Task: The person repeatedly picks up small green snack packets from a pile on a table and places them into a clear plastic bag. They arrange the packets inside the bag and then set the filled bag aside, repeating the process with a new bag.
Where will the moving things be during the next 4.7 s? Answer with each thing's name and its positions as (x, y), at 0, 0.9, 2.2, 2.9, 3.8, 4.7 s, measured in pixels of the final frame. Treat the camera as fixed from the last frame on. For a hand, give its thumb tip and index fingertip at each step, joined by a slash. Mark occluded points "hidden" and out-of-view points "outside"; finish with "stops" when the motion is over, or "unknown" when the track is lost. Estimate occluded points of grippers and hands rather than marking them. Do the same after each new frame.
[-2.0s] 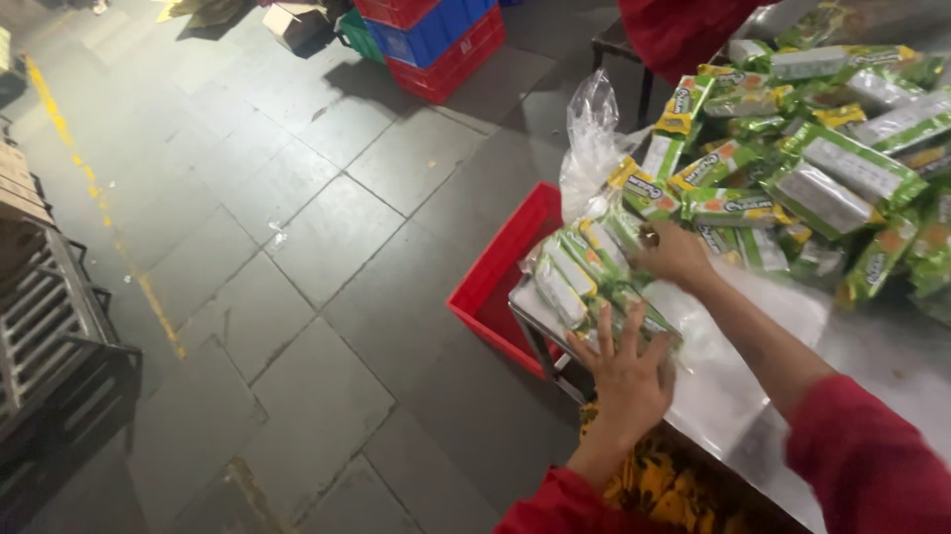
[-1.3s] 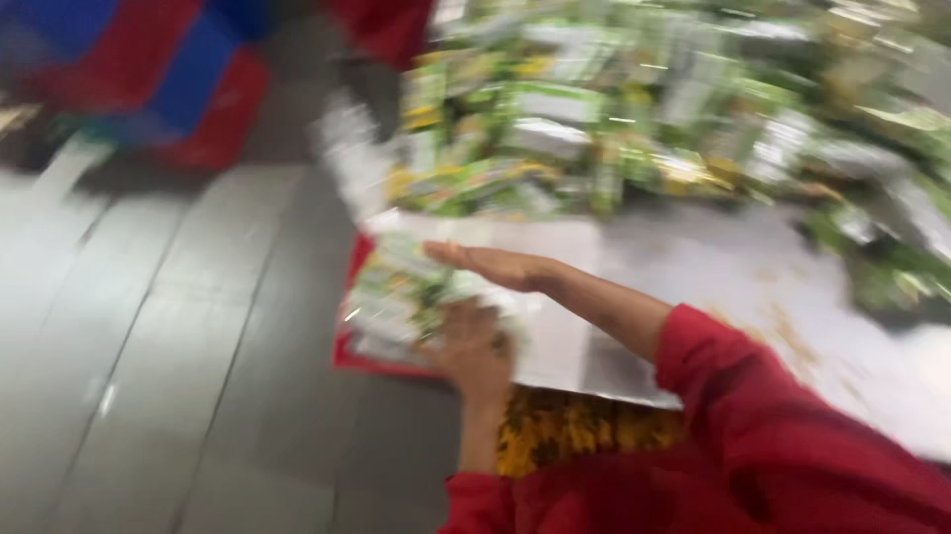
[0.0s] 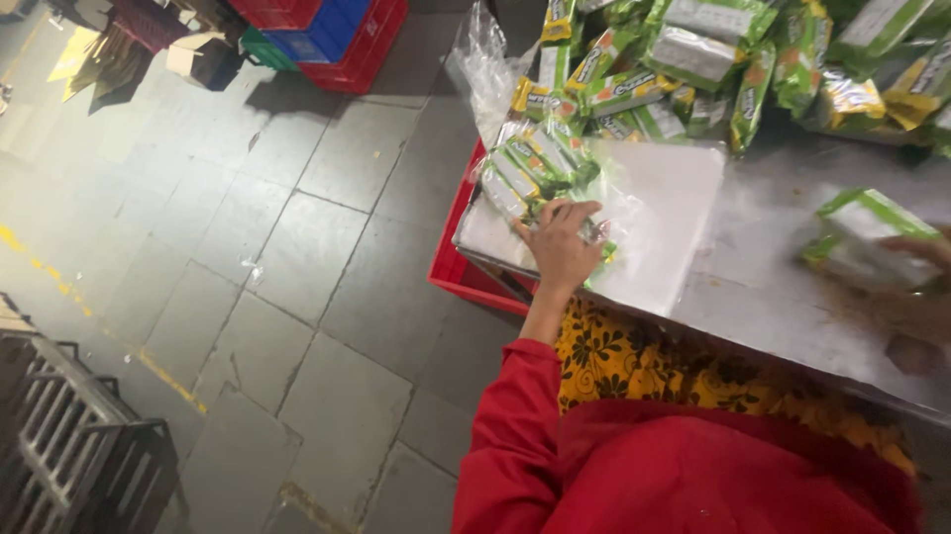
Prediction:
clear plastic bag of green snack packets: (550, 193) (541, 186) (542, 183) (552, 173) (547, 186) (532, 198)
green snack packet: (880, 230) (782, 187) (797, 207) (649, 212) (631, 201) (636, 207)
green snack packet: (847, 263) (809, 225) (783, 236) (640, 243) hidden (654, 258)
left hand: (607, 235)/(597, 212) (614, 225)/(582, 195) (600, 216)/(587, 214) (602, 195)/(605, 179) (620, 191)/(620, 176) (621, 210)/(618, 200)
right hand: (847, 324)/(855, 280) (666, 221)/(700, 176) (784, 262)/(786, 211) (649, 242)/(645, 192) (629, 221)/(642, 190) (654, 206)/(652, 173)

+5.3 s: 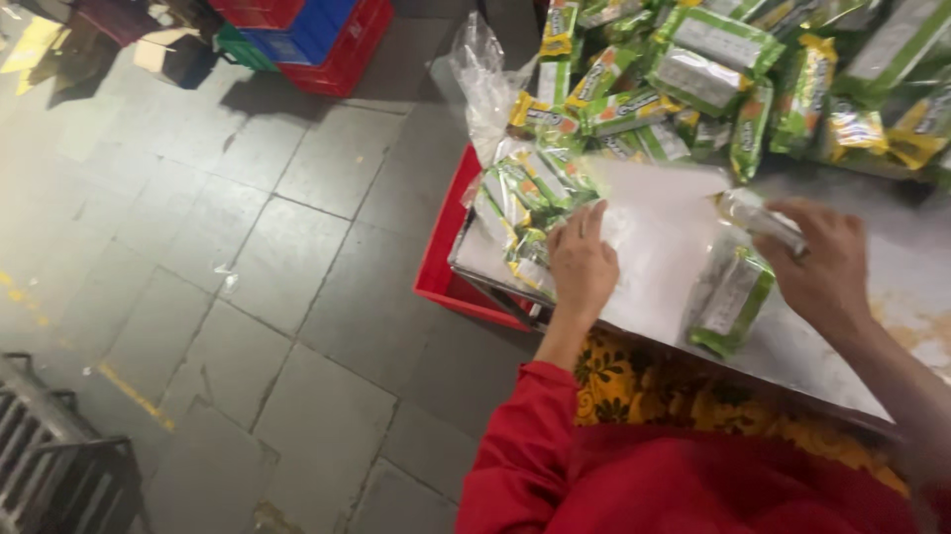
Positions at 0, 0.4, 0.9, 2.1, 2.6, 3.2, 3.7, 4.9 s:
clear plastic bag of green snack packets: (538, 211) (541, 202) (552, 191) (553, 200) (544, 202) (548, 207) (570, 211) (669, 274)
green snack packet: (761, 221) (756, 260) (794, 232) (657, 238) (624, 216) (641, 214) (634, 211) hidden
green snack packet: (731, 300) (731, 300) (731, 300) (646, 268) hidden hidden (602, 217) hidden
left hand: (603, 244)/(602, 205) (616, 257)/(601, 213) (608, 242)/(590, 213) (615, 204)/(602, 218) (635, 218)/(628, 209) (622, 223)/(615, 199) (654, 249)/(658, 240) (616, 231)/(621, 219)
right hand: (746, 255)/(757, 221) (740, 319)/(743, 274) (653, 216)/(653, 206) (680, 294)/(673, 238) (631, 273)/(643, 200) (640, 257)/(667, 189) (633, 241)/(655, 194) (705, 319)/(712, 283)

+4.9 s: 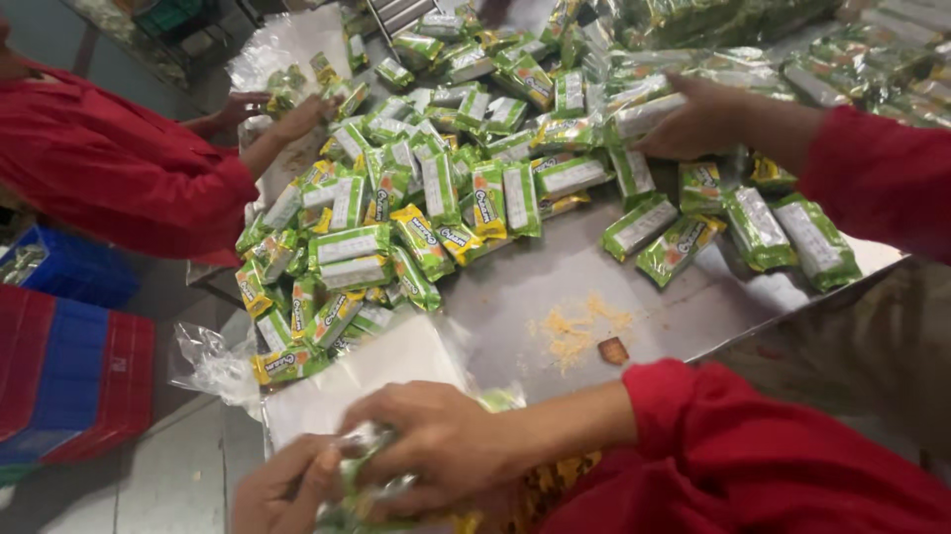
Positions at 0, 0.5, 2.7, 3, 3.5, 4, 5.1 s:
clear plastic bag of green snack packets: (379, 475) (446, 502) (749, 156) hidden hidden hidden hidden
clear plastic bag: hidden hidden hidden hidden (360, 484) (400, 420) (377, 421)
left hand: (337, 464)/(342, 447) (422, 505)/(419, 499) (526, 409)/(491, 386) (524, 452)/(488, 433) (385, 494)/(335, 499) (392, 492)/(338, 496) (323, 505)/(317, 517)
right hand: (396, 506)/(377, 481) (451, 512)/(439, 470) (654, 156)/(697, 120) (494, 247)/(516, 211) (460, 403)/(467, 348) (468, 352)/(476, 355) (451, 344)/(456, 339)

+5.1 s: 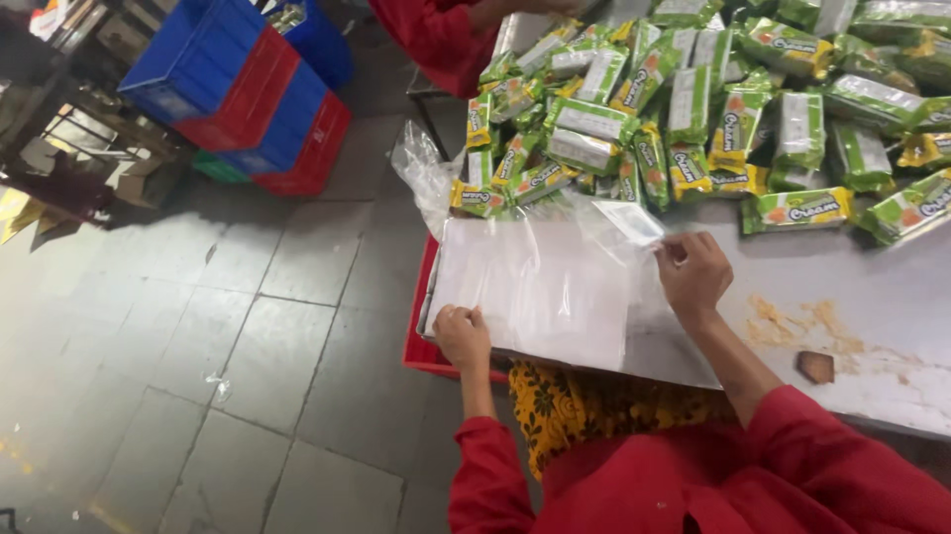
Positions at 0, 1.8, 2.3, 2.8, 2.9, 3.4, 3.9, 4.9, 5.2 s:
clear plastic bag: (557, 274) (449, 126) (518, 282) (515, 294) (512, 286) (523, 283) (535, 285) (534, 274) (539, 283)
bunch of green snack packets: hidden hidden hidden hidden hidden hidden (734, 189) (752, 213) (729, 247)
left hand: (479, 308)/(470, 313) (507, 212)/(512, 183) (536, 288)/(548, 294) (538, 302)/(537, 304) (532, 302)/(529, 302) (543, 294)/(538, 285) (565, 296)/(563, 293) (571, 292)/(572, 284) (573, 289)/(570, 285)
right hand: (657, 250)/(666, 249) (544, 289)/(546, 257) (587, 288)/(590, 287) (586, 307)/(584, 298) (560, 317)/(559, 291) (625, 209)/(641, 187) (741, 205)/(758, 172) (762, 251)/(762, 201) (739, 274)/(730, 226)

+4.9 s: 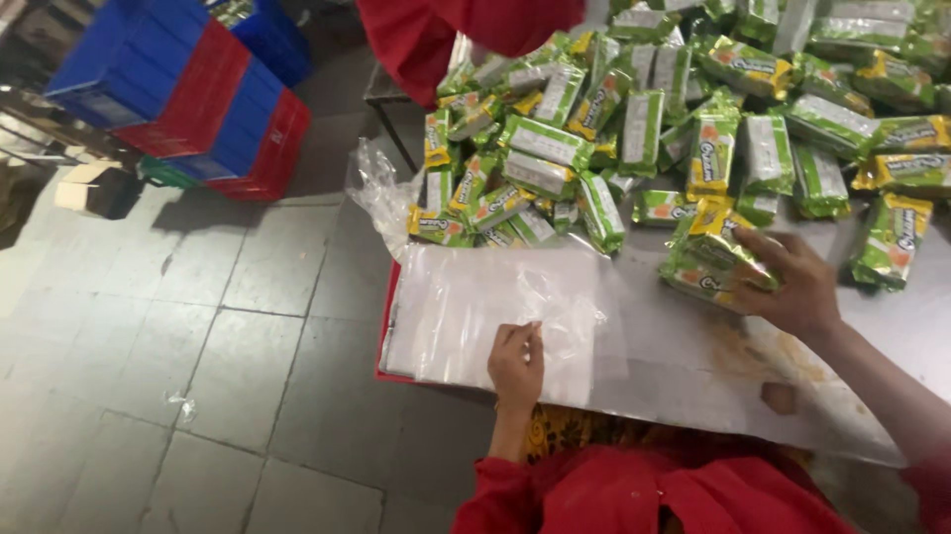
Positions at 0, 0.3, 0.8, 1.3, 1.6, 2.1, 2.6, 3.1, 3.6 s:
clear plastic bag: (498, 314) (503, 322) (508, 340) (545, 308) (583, 259) (567, 348) (533, 330) (507, 322) (500, 333)
bunch of green snack packets: (716, 252) (694, 283) (587, 375) (577, 329) (598, 294) (530, 352) (501, 324) (462, 309) (476, 323)
left hand: (536, 331)/(537, 322) (538, 327)/(535, 322) (528, 357)/(531, 338) (571, 359)/(571, 330) (627, 375)/(641, 348) (744, 427)/(743, 410) (499, 312)/(474, 287) (533, 325)/(494, 293) (497, 297)/(462, 276)
right hand: (725, 290)/(726, 241) (703, 311)/(695, 263) (607, 397)/(594, 357) (598, 326)/(590, 314) (618, 305)/(594, 290) (576, 373)/(551, 358) (509, 362)/(516, 285) (506, 336)/(505, 291) (499, 342)/(501, 303)

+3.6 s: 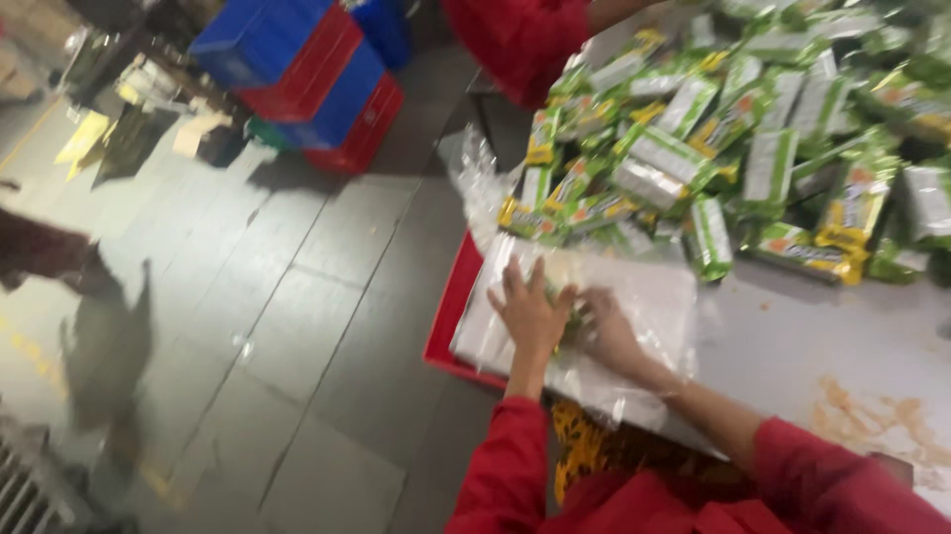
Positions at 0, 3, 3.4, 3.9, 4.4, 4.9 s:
clear plastic bag: (572, 326) (559, 333) (550, 317) (583, 306) (555, 316) (554, 300)
bunch of green snack packets: (557, 309) (532, 322) (532, 322) (561, 322) (524, 315) (515, 297)
bunch of green snack packets: hidden (799, 418) (596, 337) (605, 282) (557, 275) (546, 274)
left hand: (576, 289)/(543, 266) (607, 348)/(605, 334) (624, 339)/(624, 326) (575, 278)/(557, 266) (626, 286)/(629, 285) (570, 308)/(550, 283)
right hand: (569, 335)/(576, 299) (796, 446)/(792, 393) (616, 368)/(617, 330) (606, 318)/(634, 261) (609, 309)/(614, 282) (681, 356)/(666, 353)

